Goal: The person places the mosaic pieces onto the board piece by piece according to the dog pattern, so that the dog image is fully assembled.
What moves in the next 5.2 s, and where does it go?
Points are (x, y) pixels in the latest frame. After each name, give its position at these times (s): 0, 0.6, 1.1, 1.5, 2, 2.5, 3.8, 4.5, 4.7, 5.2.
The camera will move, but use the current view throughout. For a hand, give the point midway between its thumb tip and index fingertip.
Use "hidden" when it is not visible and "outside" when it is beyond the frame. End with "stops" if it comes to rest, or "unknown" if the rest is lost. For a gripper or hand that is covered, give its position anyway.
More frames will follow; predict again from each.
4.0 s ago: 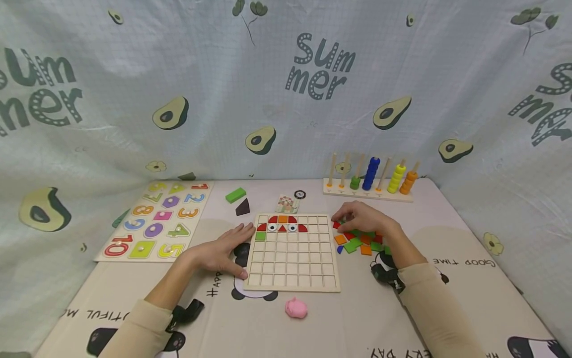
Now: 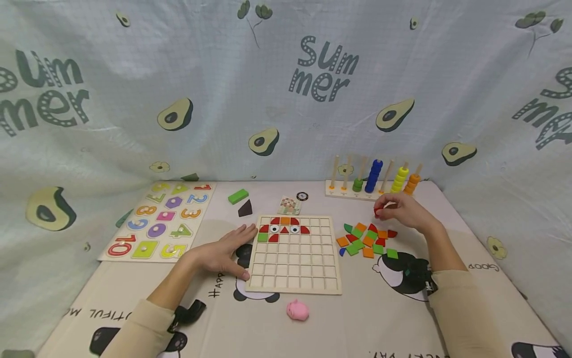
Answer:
red quarter-circle mosaic piece: (378, 212) (311, 212) (294, 237) stops
green square mosaic piece: (392, 254) (392, 254) (392, 254) (392, 254) (392, 254) (392, 254) (374, 234) (311, 226) (306, 232) (305, 239)
right hand: (371, 210) (306, 213) (288, 235) (289, 238) (299, 229) (371, 231) (370, 232) (307, 225) (301, 230) (301, 237)

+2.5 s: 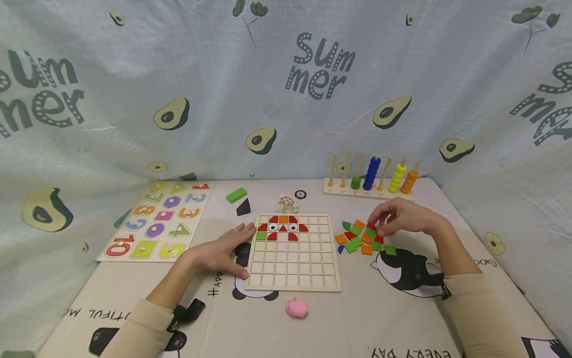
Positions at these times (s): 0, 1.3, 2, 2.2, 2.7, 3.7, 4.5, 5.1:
green square mosaic piece: (391, 251) (372, 232) (309, 225) (304, 230) (304, 237) stops
red quarter-circle mosaic piece: (389, 230) (389, 230) (389, 230) (389, 230) (389, 230) hidden (388, 229) (372, 211)
right hand: (369, 229) (368, 230) (305, 223) (299, 228) (299, 236) (326, 208) (383, 230) (367, 210)

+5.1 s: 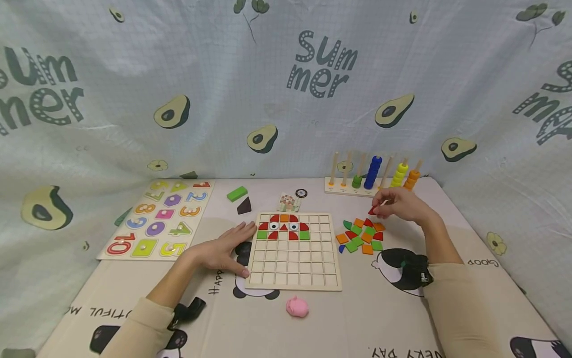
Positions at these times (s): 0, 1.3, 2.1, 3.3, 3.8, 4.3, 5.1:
red quarter-circle mosaic piece: (374, 211) (262, 242) stops
red quarter-circle mosaic piece: (368, 223) (368, 223) (368, 223) (368, 223) (370, 221) (353, 207) (272, 238)
right hand: (368, 209) (259, 242) (256, 245) (352, 210) (364, 222) (347, 204) (269, 240)

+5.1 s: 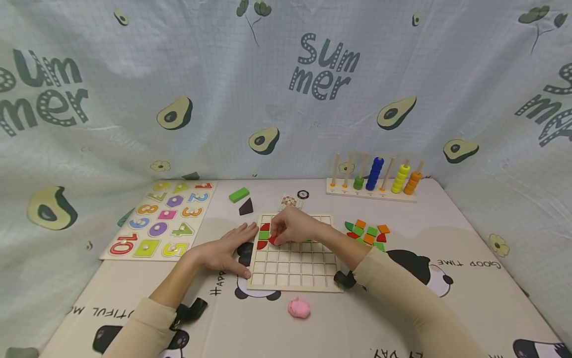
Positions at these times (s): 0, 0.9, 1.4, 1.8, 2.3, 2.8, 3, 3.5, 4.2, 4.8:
orange square mosaic piece: (360, 224) (360, 224) (360, 224) (360, 224) (360, 224) (361, 223) (362, 220) (336, 207) (287, 243) (284, 246)
right hand: (270, 241) (270, 247) (272, 244) (310, 216) (352, 216) (356, 223) (357, 219) (333, 208) (282, 245) (281, 247)

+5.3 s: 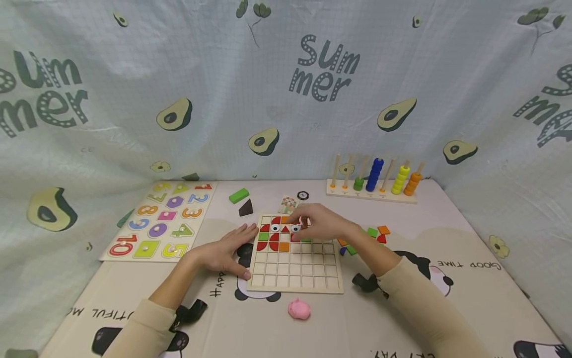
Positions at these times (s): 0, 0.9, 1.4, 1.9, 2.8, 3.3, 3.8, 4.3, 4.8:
red quarter-circle mosaic piece: (382, 239) (382, 239) (381, 238) (380, 238) (349, 217) (298, 238) (296, 246) stops
right hand: (287, 232) (375, 232) (379, 237) (377, 238) (344, 218) (296, 239) (289, 247) stops

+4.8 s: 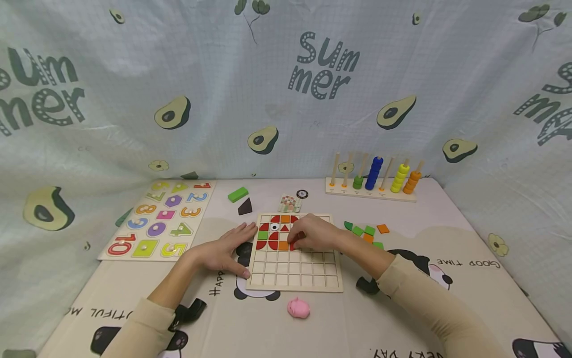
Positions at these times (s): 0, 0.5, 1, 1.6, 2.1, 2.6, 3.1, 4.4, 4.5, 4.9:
red quarter-circle mosaic piece: hidden hidden (350, 235) (347, 223) (321, 228) (305, 244) stops
right hand: (287, 245) (328, 219) (345, 237) (342, 227) (319, 228) (300, 245) (303, 247) (359, 215) (362, 219) (365, 230)

